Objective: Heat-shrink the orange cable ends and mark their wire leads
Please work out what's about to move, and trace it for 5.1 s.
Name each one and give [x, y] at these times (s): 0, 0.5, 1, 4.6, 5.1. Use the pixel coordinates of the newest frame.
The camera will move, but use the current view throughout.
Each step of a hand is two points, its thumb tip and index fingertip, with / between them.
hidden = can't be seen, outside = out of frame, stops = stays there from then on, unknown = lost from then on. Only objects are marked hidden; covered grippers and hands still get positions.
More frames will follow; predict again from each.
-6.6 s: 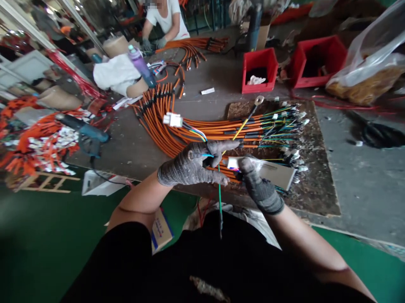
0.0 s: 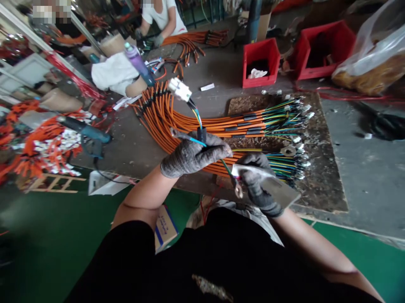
silver glue tube: [267, 183] [244, 177] [243, 176] [229, 180] [248, 193]
orange cable with wire leads and white connector: [208, 147] [199, 159] [212, 134] hidden hidden
left hand: [230, 154]/[226, 156] [221, 179]/[227, 145] [232, 142]/[220, 142] unknown
right hand: [243, 173]/[241, 167] [218, 166]/[218, 177] [222, 161]/[225, 169] [239, 195]/[229, 181] [242, 201]/[246, 214]

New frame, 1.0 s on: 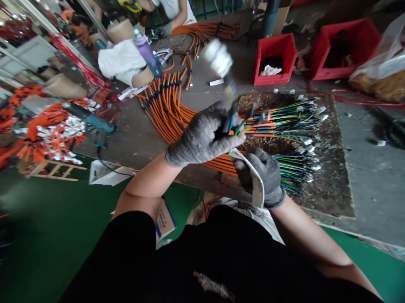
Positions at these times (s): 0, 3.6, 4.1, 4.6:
silver glue tube: [253, 174] [237, 178] [256, 192] [259, 203]
right hand: [232, 158]/[233, 167] [246, 194]/[236, 179] [251, 200]/[252, 213] [256, 205]/[251, 212]

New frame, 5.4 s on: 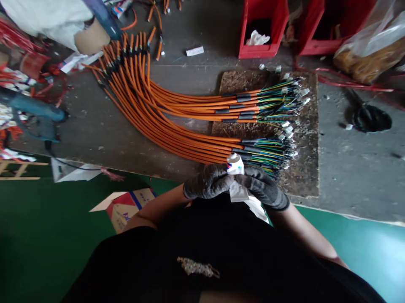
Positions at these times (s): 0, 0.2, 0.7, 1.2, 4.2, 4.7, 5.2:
silver glue tube: [237, 178] [235, 176] [231, 170] [229, 173] [281, 157] [246, 183] [235, 149]
orange cable with wire leads and white connector: hidden hidden hidden hidden [236, 116] [198, 122] [178, 148]
left hand: [229, 180]/[236, 174] [228, 179]/[242, 172] [224, 174]/[234, 171] [224, 173]/[233, 167] [244, 121]/[232, 127] [224, 121]/[216, 127] [208, 189]/[215, 131]
right hand: [236, 178]/[228, 186] [232, 178]/[228, 185] [228, 169]/[227, 177] [227, 168]/[225, 177] [255, 147]/[246, 109] [229, 181]/[214, 153] [216, 147]/[210, 150]

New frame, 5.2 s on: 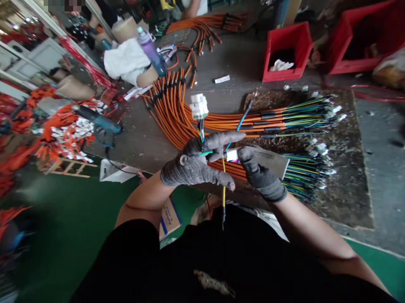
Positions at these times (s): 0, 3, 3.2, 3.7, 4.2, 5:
silver glue tube: [261, 160] [321, 146] [323, 149] [321, 155] [328, 166] hidden
orange cable with wire leads and white connector: [211, 153] [242, 144] [244, 141] [247, 143] [257, 141] [246, 134]
left hand: [236, 191]/[243, 141] [218, 148]/[218, 133] [219, 141]/[218, 140] [238, 148]/[242, 145] [256, 144]/[248, 145] [270, 141]/[270, 122]
right hand: [242, 156]/[235, 160] [307, 127]/[287, 148] [312, 126]/[299, 147] [313, 135]/[299, 160] [308, 149]/[292, 152] unknown

